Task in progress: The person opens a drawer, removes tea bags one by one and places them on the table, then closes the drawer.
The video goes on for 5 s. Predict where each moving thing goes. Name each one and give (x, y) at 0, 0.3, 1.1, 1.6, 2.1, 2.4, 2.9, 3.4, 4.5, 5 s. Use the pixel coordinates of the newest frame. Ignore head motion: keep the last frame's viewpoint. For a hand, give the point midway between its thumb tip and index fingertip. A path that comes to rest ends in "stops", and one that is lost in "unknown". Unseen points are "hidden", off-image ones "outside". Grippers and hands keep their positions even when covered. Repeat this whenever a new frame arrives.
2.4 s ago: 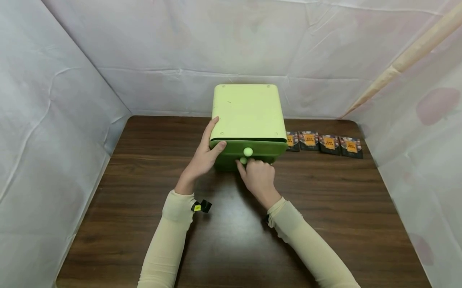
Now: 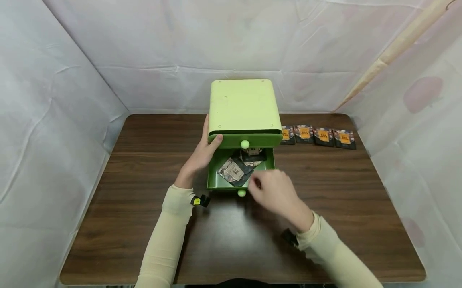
beige and black tea bag: (253, 154) (253, 154) (245, 158) (245, 157) (248, 157) (256, 161) (279, 157) (284, 155) stops
right hand: (249, 184) (251, 160) (247, 154) (250, 154) (251, 160) (260, 163) (284, 162) stops

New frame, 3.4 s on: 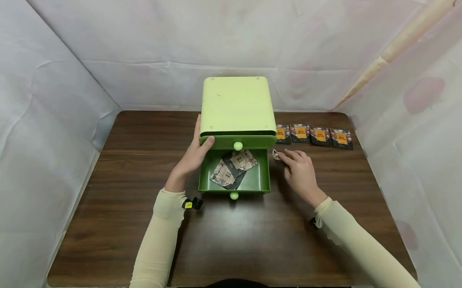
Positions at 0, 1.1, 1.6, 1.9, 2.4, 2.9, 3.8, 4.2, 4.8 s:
beige and black tea bag: (243, 162) (243, 162) (243, 162) (243, 162) (243, 162) (235, 160) (239, 162) (245, 162) (277, 161)
right hand: (283, 159) (278, 158) (280, 160) (279, 163) (243, 168) (240, 166) (241, 161) (249, 164) (282, 163)

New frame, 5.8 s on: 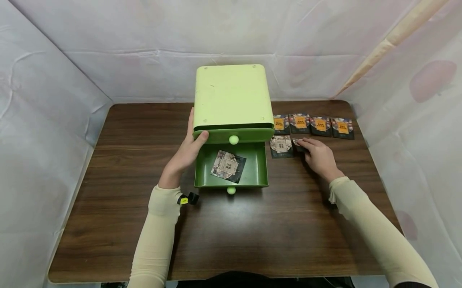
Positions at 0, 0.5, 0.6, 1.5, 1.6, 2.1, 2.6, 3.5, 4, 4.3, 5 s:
beige and black tea bag: (228, 166) (228, 166) (228, 166) (228, 166) (228, 166) (228, 166) (228, 166) (224, 163) (223, 161) (232, 163) (290, 159)
right hand: (303, 146) (300, 150) (300, 150) (299, 147) (296, 148) (272, 159) (235, 171) (226, 168) (225, 159) (237, 162) (292, 160)

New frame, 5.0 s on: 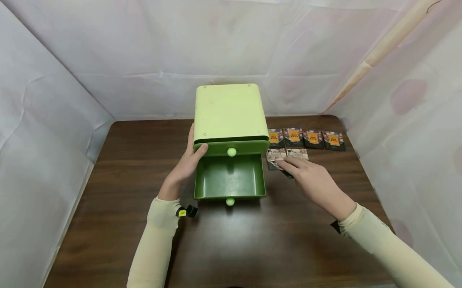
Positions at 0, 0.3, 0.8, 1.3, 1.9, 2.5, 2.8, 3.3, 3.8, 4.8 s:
green plastic drawer with round knob: (230, 180) (230, 180) (230, 180) (230, 180) (230, 180) (230, 180) (230, 180) (230, 180) (230, 179) (231, 163)
beige and black tea bag: (285, 167) (297, 164) (314, 161) (316, 159) stops
right hand: (287, 169) (301, 167) (319, 163) (320, 160) (318, 161) (314, 167) (301, 189) (245, 212) (231, 210) (231, 174)

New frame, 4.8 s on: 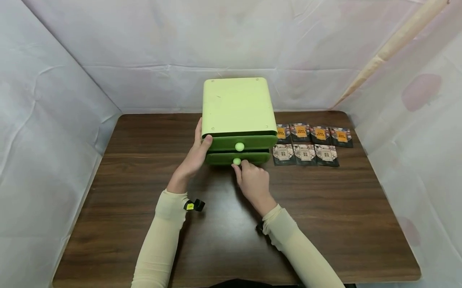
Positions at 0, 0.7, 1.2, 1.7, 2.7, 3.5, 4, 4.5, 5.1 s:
green plastic drawer with round knob: hidden (231, 163) (236, 163) (237, 164) (236, 177) stops
right hand: (237, 169) (237, 164) (234, 171) (235, 174) (236, 201) (236, 193) (225, 167) (223, 162) (224, 162)

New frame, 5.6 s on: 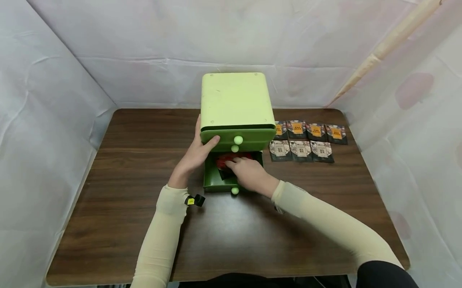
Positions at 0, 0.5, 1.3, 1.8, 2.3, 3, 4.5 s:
red and black tea bag: (230, 165) (258, 169) (278, 169) (280, 170) (281, 169) hidden (284, 169)
right hand: (229, 168) (262, 170) (280, 168) (279, 175) (275, 177) (265, 169) (240, 163)

